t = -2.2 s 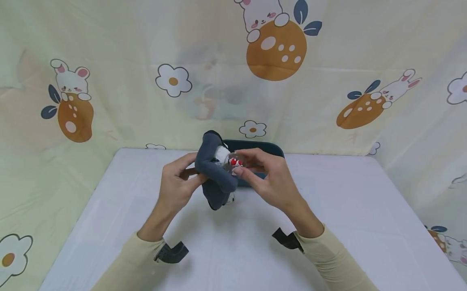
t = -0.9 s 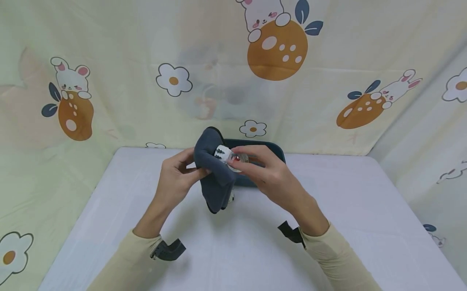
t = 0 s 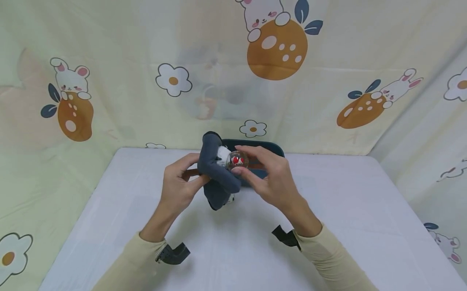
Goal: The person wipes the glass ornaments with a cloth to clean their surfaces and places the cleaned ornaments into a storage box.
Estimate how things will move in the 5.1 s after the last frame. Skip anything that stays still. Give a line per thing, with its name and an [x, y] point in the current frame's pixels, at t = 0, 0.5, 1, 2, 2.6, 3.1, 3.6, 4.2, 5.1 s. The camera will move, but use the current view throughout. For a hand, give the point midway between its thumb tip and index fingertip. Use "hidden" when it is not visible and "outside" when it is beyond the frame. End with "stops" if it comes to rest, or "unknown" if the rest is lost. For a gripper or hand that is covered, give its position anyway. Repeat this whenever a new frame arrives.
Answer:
dark gray cleaning cloth: [216, 172] [215, 170] [215, 170] [215, 174] [214, 171] [214, 174] [218, 177] [211, 182] [187, 185]
snow globe with red figure: [233, 160] [230, 159] [231, 160] [231, 162] [229, 158] [229, 161] [233, 163] [248, 162] [263, 157]
left hand: [220, 165] [219, 163] [219, 162] [220, 165] [218, 162] [217, 162] [223, 165] [215, 172] [192, 177]
right hand: [243, 161] [242, 162] [244, 165] [242, 164] [239, 162] [242, 169] [243, 167] [256, 162] [269, 154]

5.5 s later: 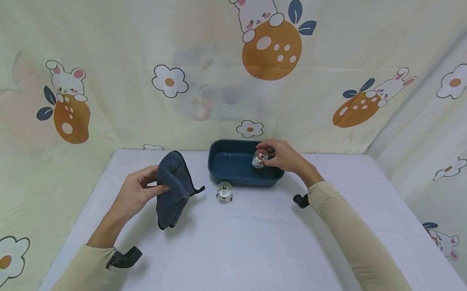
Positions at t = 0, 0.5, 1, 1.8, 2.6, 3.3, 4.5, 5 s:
dark gray cleaning cloth: [174, 188] [165, 190] [166, 189] [182, 181] [197, 178] [204, 174] [210, 173] [222, 179]
snow globe with white figure: [225, 192] [225, 192] [225, 192] [225, 192] [224, 195] [232, 197] [235, 183] [238, 172]
left hand: [179, 180] [170, 181] [171, 180] [185, 174] [199, 170] [206, 165] [214, 165] [226, 168]
right hand: [266, 155] [265, 155] [259, 156] [240, 183] [231, 194] [239, 195] [244, 181] [243, 170]

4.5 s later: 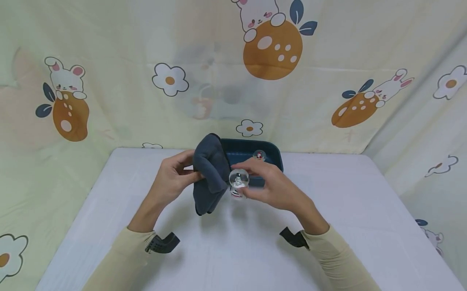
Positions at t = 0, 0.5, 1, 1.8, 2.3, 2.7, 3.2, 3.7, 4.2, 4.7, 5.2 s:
dark gray cleaning cloth: [211, 172] [222, 178] [219, 177] [218, 177] [217, 176] [215, 175] [213, 175] [213, 177] [214, 176] stops
snow globe with white figure: [239, 182] [242, 171] [235, 167] [231, 166] [231, 164] [229, 164] [228, 164] [229, 163] [229, 165] [231, 163] [227, 162]
left hand: [214, 164] [227, 167] [223, 166] [223, 167] [221, 167] [219, 167] stops
right hand: [244, 180] [243, 169] [245, 166] [243, 168] [243, 159] [242, 161] [242, 166] [242, 168] [241, 166] [244, 155] [242, 162]

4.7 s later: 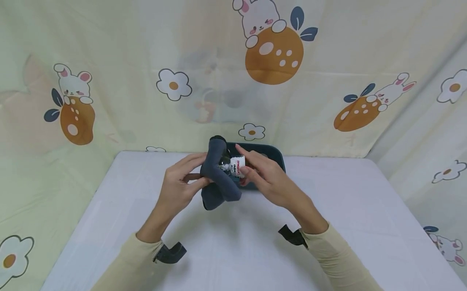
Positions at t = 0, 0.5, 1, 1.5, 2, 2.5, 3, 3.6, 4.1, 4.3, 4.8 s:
right hand: [246, 158] [244, 165] [242, 169] [242, 164] [244, 162] [243, 161] [243, 165] [240, 168] [240, 168] [240, 166] [242, 163]

